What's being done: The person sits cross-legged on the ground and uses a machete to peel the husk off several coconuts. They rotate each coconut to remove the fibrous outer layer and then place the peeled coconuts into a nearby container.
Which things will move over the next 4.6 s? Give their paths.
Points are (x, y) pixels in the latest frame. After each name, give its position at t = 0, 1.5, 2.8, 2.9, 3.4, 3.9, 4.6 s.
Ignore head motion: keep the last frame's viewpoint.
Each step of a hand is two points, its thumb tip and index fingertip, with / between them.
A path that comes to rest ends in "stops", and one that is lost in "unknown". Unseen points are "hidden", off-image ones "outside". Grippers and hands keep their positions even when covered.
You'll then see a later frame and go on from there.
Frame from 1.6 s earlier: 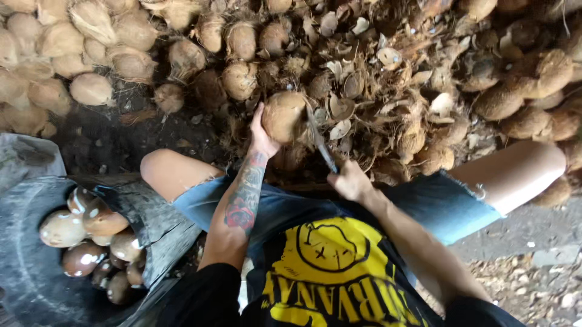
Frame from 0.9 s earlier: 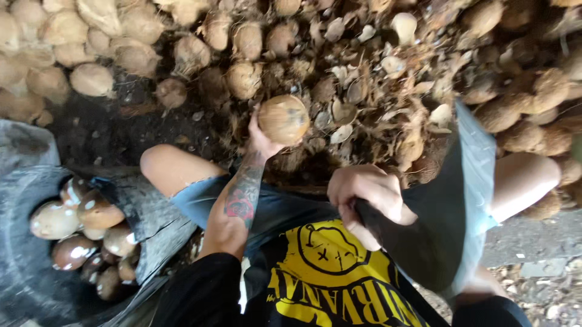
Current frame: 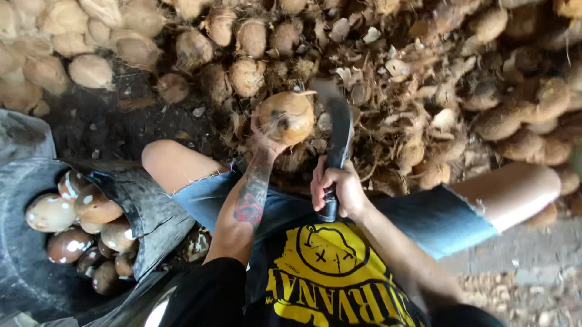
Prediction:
curved machete with dark handle: (338, 141) (384, 166) (333, 155) (354, 145) (342, 142) (329, 140) (335, 124)
left hand: (260, 110)/(273, 103) (263, 108)/(278, 106) (253, 93)/(270, 84) (259, 100)/(277, 95) (274, 104)/(291, 99) (277, 110)/(293, 106) (270, 98)/(298, 94)
right hand: (324, 190)/(329, 188) (339, 189)/(338, 188) (334, 194)/(339, 206) (332, 196)/(333, 207) (353, 185)/(363, 191) (356, 174)/(359, 175) (367, 156)/(374, 164)

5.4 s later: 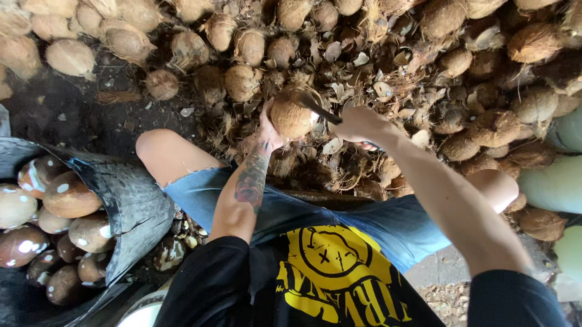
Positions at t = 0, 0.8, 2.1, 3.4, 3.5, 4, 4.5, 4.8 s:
brown coconut: (295, 113) (304, 119) outside outside outside outside outside outside
curved machete with dark handle: (322, 112) (311, 87) (113, 216) (207, 312) (205, 316) (195, 326) (190, 320) (191, 300)
left hand: (276, 93)/(295, 102) (294, 100)/(308, 112) outside outside outside outside outside outside
right hand: (340, 134)/(345, 133) (330, 119)/(338, 118) (206, 249)/(192, 247) (227, 285)/(229, 279) (226, 287)/(228, 282) (217, 295)/(220, 291) (216, 293)/(221, 288) (221, 288)/(223, 286)

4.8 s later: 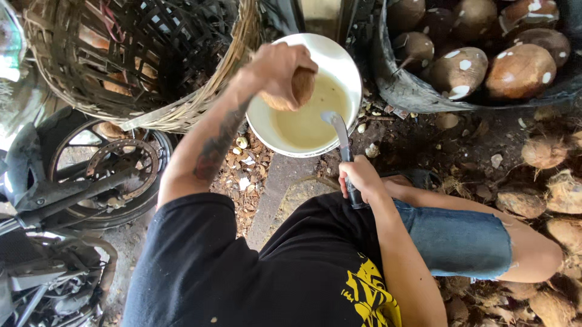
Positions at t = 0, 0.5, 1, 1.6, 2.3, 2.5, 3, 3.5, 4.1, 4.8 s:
brown coconut: (289, 84) (323, 19) outside (471, 294) (475, 296) (470, 302) (481, 303) (491, 312) (479, 297) (473, 301)
curved machete with dark handle: (344, 147) (429, 151) outside outside outside outside outside outside outside outside
left hand: (294, 105)/(319, 73) (332, 19)/outside outside (502, 296)/(480, 297) (504, 294)/(485, 298) (501, 302)/(484, 299) (504, 290)/(494, 297) (530, 303)/(519, 315) (512, 295)/(486, 291) (515, 307)/(487, 303)
right hand: (342, 178)/(347, 184) (393, 187)/(398, 191) outside outside outside (401, 315)/(389, 317) outside outside (398, 313)/(390, 316) outside

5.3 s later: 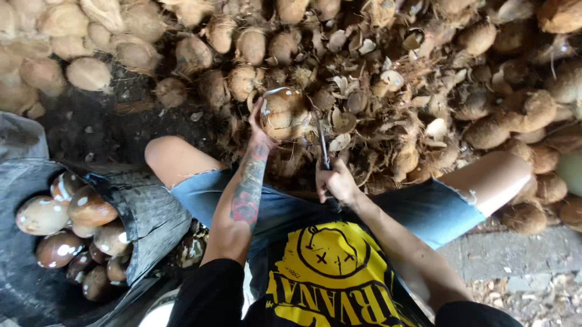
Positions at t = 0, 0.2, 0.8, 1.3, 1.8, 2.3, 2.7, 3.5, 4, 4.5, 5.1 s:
brown coconut: (285, 114) (284, 118) (281, 121) (281, 122) (277, 121) (281, 120) (278, 116) (273, 118) (277, 120) (280, 124) (284, 128)
curved machete with dark handle: (324, 148) (339, 130) (324, 147) (376, 166) (340, 129) (320, 144) (305, 143) (325, 151) (303, 149) (349, 189) (369, 128)
left hand: (261, 99)/(279, 97) (260, 106)/(278, 102) (253, 101)/(279, 92) (263, 100)/(282, 97) (247, 98)/(269, 100) (266, 116)/(266, 103) (254, 102)/(268, 98) (245, 101)/(258, 100) (258, 101)/(273, 104) (263, 103)/(275, 112) (265, 108)/(279, 111)
right hand: (318, 184)/(321, 190) (317, 190)/(322, 186) (325, 188)/(331, 195) (331, 185)/(331, 189) (334, 167)/(337, 177) (326, 183)/(331, 187) (312, 187)/(314, 194) (321, 172)/(324, 179) (324, 172)/(323, 168) (328, 175)/(323, 173) (335, 178)/(338, 190)

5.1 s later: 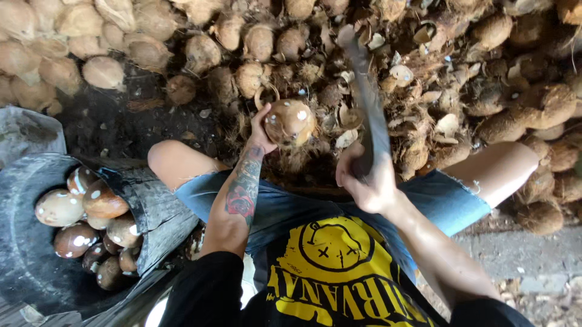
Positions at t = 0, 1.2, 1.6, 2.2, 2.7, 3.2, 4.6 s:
brown coconut: (290, 124) (290, 113) (293, 109) (287, 105) (290, 103) (290, 115) (280, 105)
curved machete with dark handle: (374, 123) (388, 209) (325, 133) (319, 132) (321, 135) (468, 257) (323, 132)
left hand: (272, 103)/(286, 107) (278, 101)/(285, 99) (272, 95)/(281, 92) (278, 99)/(281, 95) (264, 93)/(286, 88) (277, 99)/(292, 103) (261, 100)/(272, 97)
right hand: (339, 172)/(342, 185) (329, 173)/(331, 173) (329, 180)/(332, 183) (332, 166)/(336, 171) (313, 179)/(318, 188) (336, 210)/(340, 215) (312, 171)/(316, 172)

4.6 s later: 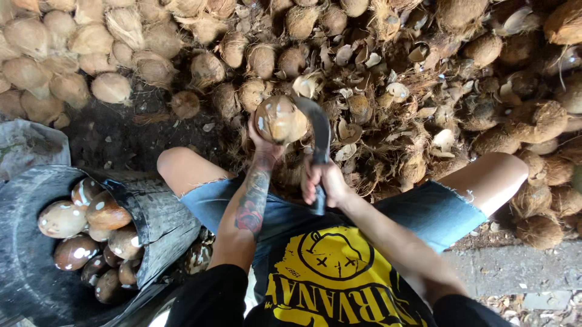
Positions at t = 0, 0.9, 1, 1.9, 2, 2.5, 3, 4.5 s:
brown coconut: (280, 120) (285, 124) (282, 121) (286, 131) (287, 133) (288, 130) (291, 131) (286, 117)
curved machete with dark handle: (321, 145) (319, 152) (322, 147) (342, 134) (406, 185) (326, 141) (325, 154) (321, 142)
left hand: (262, 115)/(272, 113) (256, 115)/(273, 110) (252, 114)/(271, 107) (264, 115)/(282, 115) (266, 118)/(284, 119) (260, 114)/(280, 112) (268, 117)/(280, 116) (261, 113)/(277, 108)
right hand: (310, 184)/(314, 184) (318, 191)/(320, 197) (311, 189)/(315, 185) (332, 180)/(335, 183) (327, 185)/(330, 190) (333, 187)/(334, 189) (332, 191)/(338, 195) (308, 178)/(314, 179)

